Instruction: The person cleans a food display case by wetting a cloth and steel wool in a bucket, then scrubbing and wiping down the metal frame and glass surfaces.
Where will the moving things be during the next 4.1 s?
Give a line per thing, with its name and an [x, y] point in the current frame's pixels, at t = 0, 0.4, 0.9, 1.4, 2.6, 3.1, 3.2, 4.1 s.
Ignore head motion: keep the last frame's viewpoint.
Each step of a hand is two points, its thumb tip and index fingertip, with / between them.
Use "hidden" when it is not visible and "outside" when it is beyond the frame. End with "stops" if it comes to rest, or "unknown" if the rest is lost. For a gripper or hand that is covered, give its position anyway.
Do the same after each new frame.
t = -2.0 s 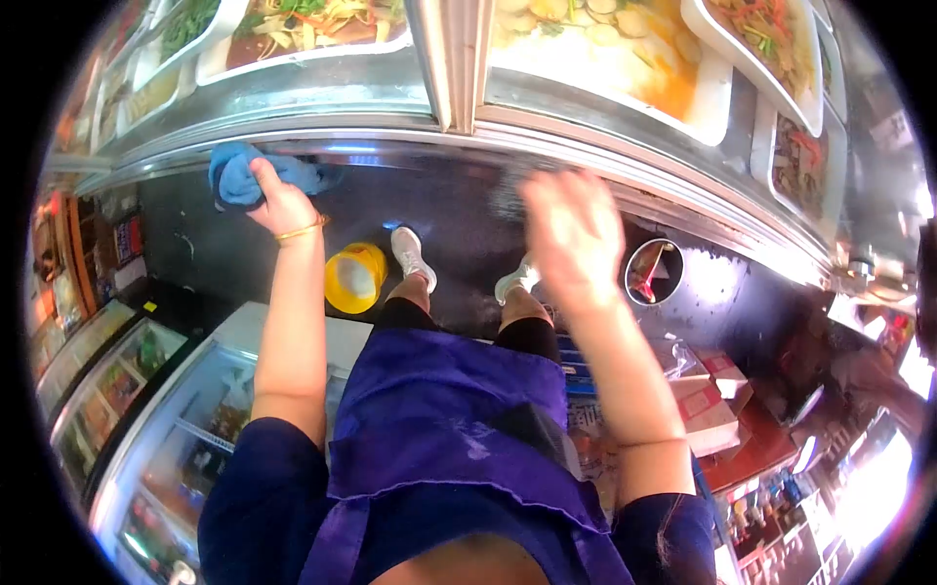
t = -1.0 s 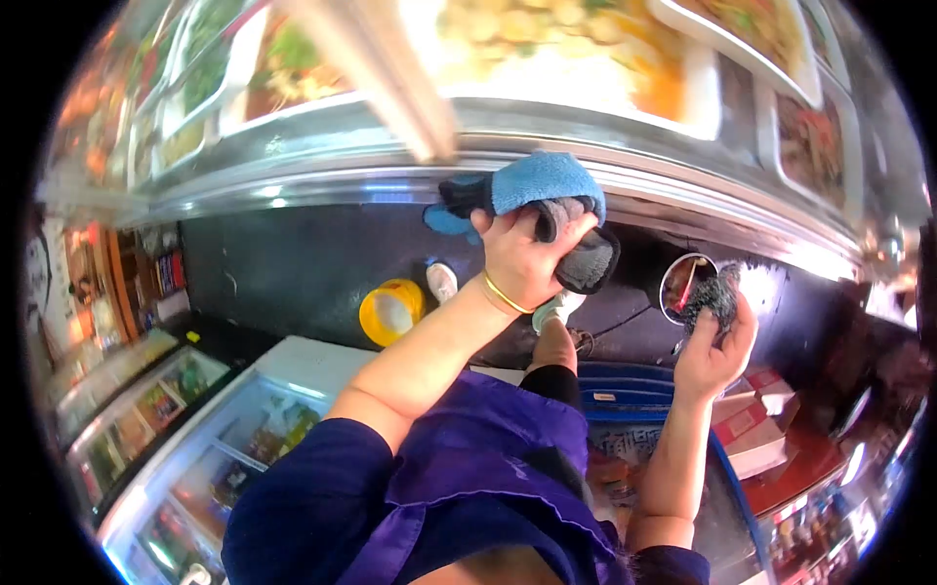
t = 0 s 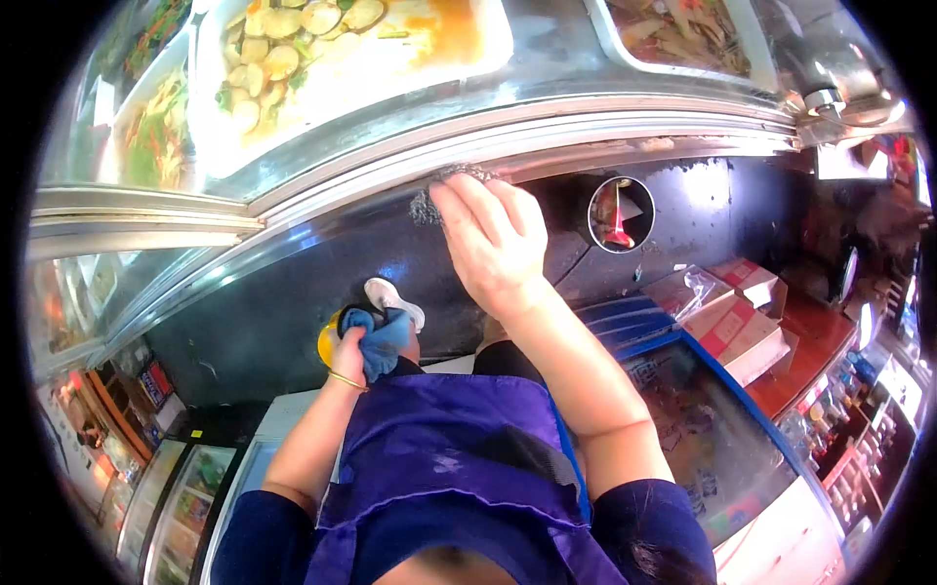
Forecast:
blue and grey cloth: [378, 336] [356, 340] [285, 346] [683, 122] [211, 305] [162, 329] [156, 329] [160, 390]
steel wool scrubber: [442, 195] [685, 156] [360, 238] [623, 276] [465, 276] [243, 361] [226, 376] [122, 380]
left hand: [357, 325]/[362, 316] [290, 343]/[359, 305] [236, 385]/[267, 288] [690, 173]/[690, 161] [232, 340]/[231, 331] [177, 343]/[168, 336] [175, 344]/[164, 336] [157, 402]/[159, 388]
right hand: [457, 217]/[439, 199] [687, 165]/[692, 139] [383, 262]/[353, 242] [621, 281]/[635, 260] [466, 270]/[463, 233] [240, 359]/[226, 334] [228, 376]/[211, 355] [96, 359]/[114, 356]

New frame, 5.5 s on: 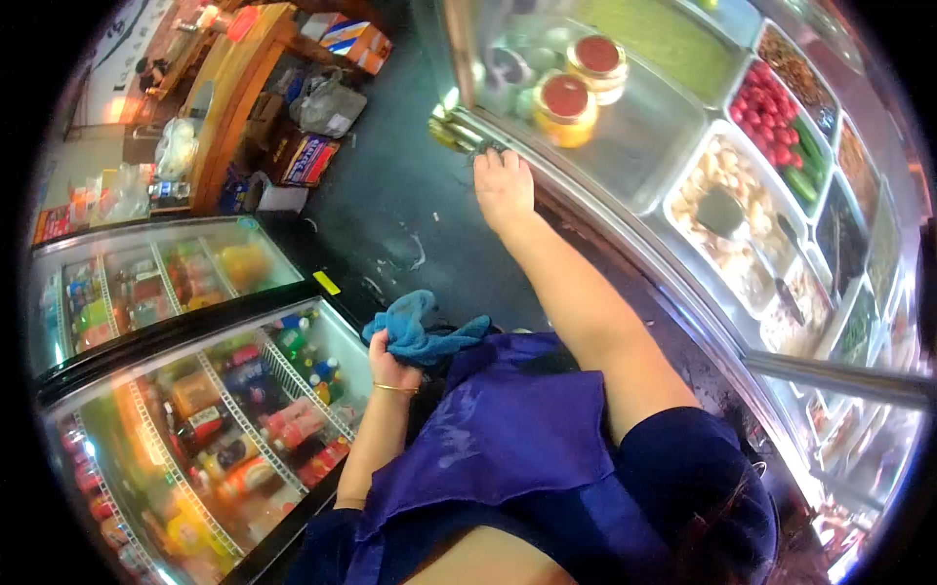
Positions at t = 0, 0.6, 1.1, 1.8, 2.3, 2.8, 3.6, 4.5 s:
blue and grey cloth: [419, 331] [357, 176] [407, 182] [451, 214] [414, 110] [422, 89] [411, 153] [420, 78]
steel wool scrubber: [490, 152] [494, 168] [620, 265] [732, 339] hidden hidden hidden hidden
left hand: [383, 329]/[402, 309] [344, 164]/[358, 160] [393, 156]/[408, 154] [428, 185]/[448, 183] [393, 91]/[408, 89] [417, 76]/[426, 71] [404, 138]/[415, 138] [411, 59]/[420, 52]
right hand: [485, 173]/[486, 167] [506, 185]/[507, 166] [624, 287]/[629, 267] [730, 349]/[732, 337] [656, 265]/[663, 261] [470, 135]/[475, 128] [482, 139]/[487, 132] [559, 194]/[561, 197]

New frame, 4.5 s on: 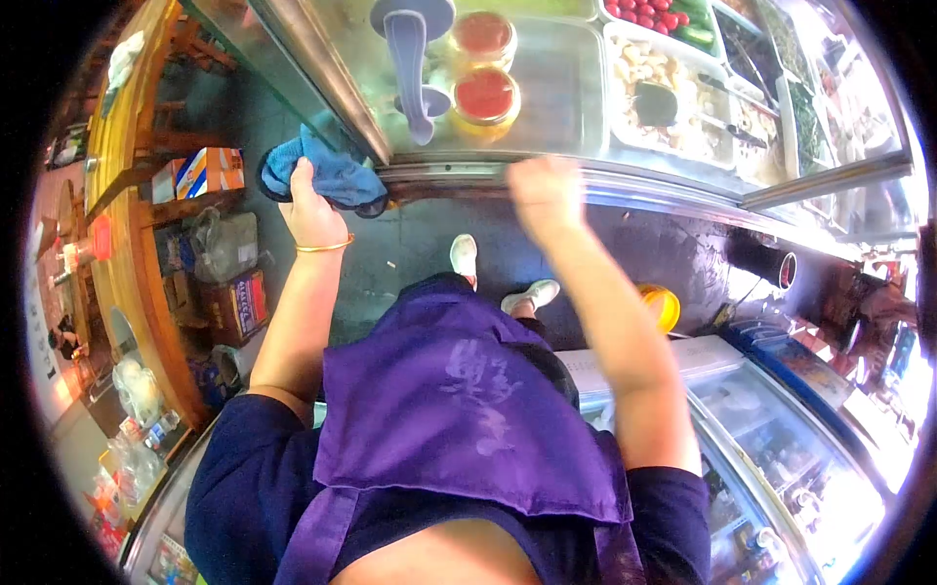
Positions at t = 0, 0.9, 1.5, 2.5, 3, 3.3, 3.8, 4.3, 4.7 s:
blue and grey cloth: [325, 173] [314, 169] [314, 167] [482, 280] [715, 279] [768, 257] [706, 197] [388, 171] [614, 294]
steel wool scrubber: hidden [467, 177] [448, 181] [732, 239] hidden hidden hidden hidden hidden
left hand: [302, 160]/[304, 146] [317, 163]/[322, 151] [320, 167]/[323, 159] [445, 271]/[458, 253] [712, 315]/[705, 298] [755, 320]/[783, 280] [130, 61]/[125, 71] outside outside
right hand: [526, 185]/[527, 187] [476, 191]/[473, 179] [456, 187]/[459, 185] [729, 250]/[735, 233] [697, 333]/[700, 303] [784, 247]/[777, 220] [686, 204]/[723, 184] [375, 193]/[389, 176] [650, 278]/[613, 245]

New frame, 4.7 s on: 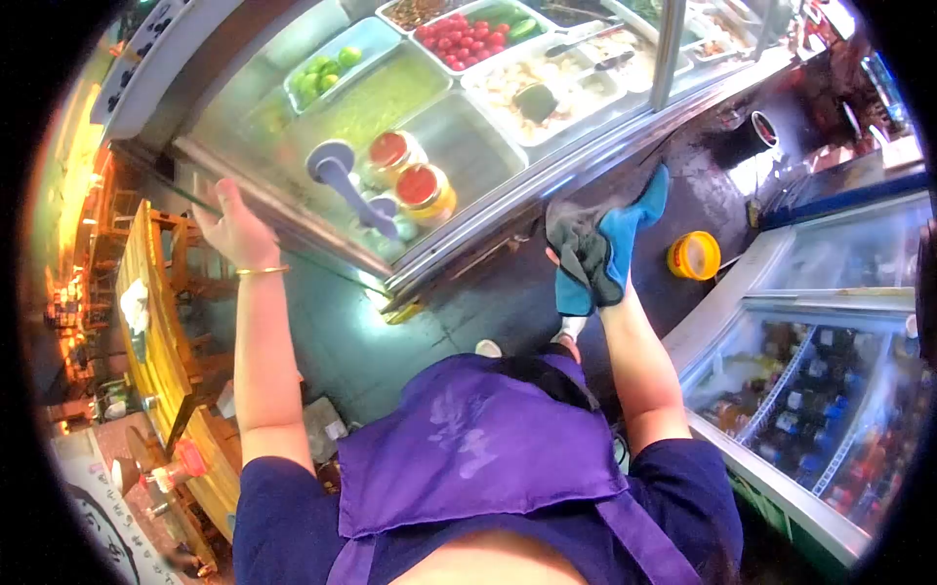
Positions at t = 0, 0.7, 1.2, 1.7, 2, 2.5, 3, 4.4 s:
blue and grey cloth: [600, 246] [662, 124] [571, 164] [412, 275] [452, 278] [401, 272] [398, 277] [430, 283]
left hand: [221, 178]/[204, 177] [206, 190]/[206, 187] [219, 203]/[208, 199] [224, 186]/[212, 173] [228, 179]/[213, 171] [227, 180]/[204, 171] [232, 184]/[201, 176] [233, 186]/[199, 178]
right hand: [612, 211]/[572, 215] [650, 132]/[643, 119] [559, 183]/[549, 174] [404, 299]/[396, 291] [465, 256]/[453, 251] [416, 306]/[412, 290] [419, 306]/[425, 294] [419, 305]/[407, 292]

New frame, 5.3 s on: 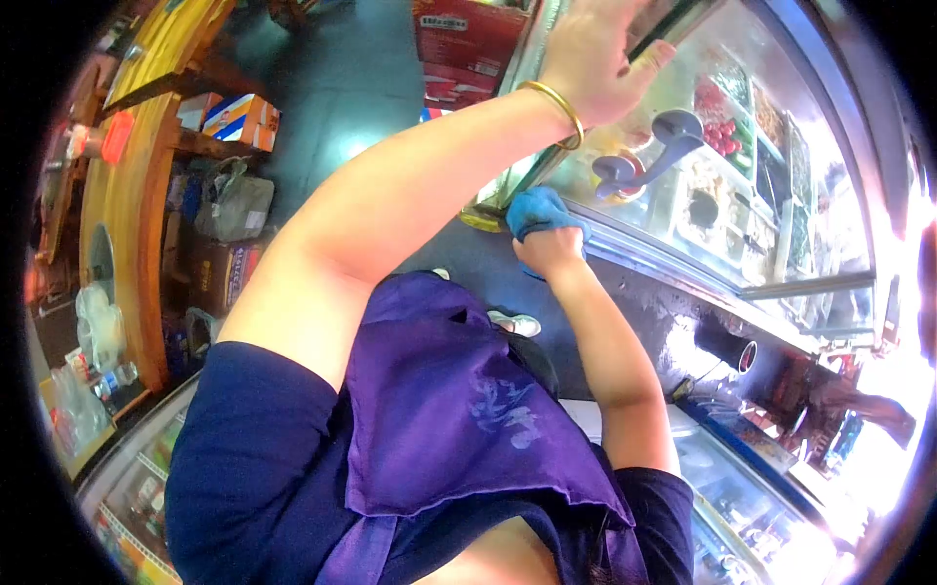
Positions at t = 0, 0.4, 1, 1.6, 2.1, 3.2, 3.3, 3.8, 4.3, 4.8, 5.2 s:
blue and grey cloth: [542, 214] [557, 214] [634, 302] [529, 233] [710, 299] [770, 330] [770, 329] [736, 306] [775, 327] [756, 324] [679, 293]
left hand: [665, 52]/outside [659, 43]/outside [621, 27]/outside [660, 33]/outside outside [614, 7]/outside [608, 5]/outside outside outside outside [613, 32]/[593, 8]
right hand: [516, 236]/[521, 216] [533, 232]/[532, 212] [655, 296]/[670, 292] [500, 211]/[506, 208] [724, 288]/[719, 286] [779, 320]/[764, 314] [776, 319]/[767, 309] [740, 303]/[731, 291] [774, 310]/[773, 308] [765, 320]/[762, 314] [689, 280]/[682, 272]

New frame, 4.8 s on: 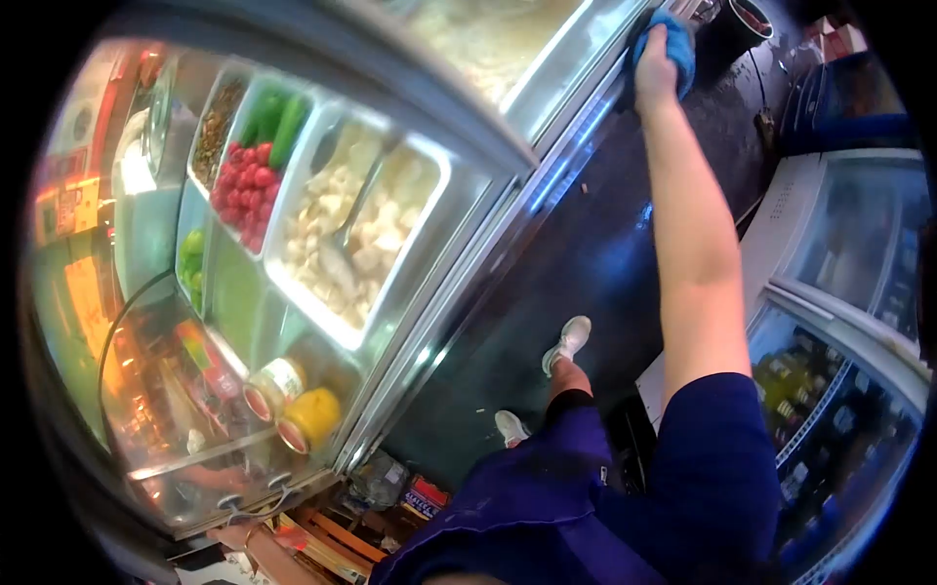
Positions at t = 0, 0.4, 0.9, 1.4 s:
blue and grey cloth: [665, 53] [469, 338] [379, 464] [494, 474]
right hand: [659, 28]/[648, 26] [434, 338]/[444, 310] [357, 473]/[360, 458] [466, 476]/[481, 460]

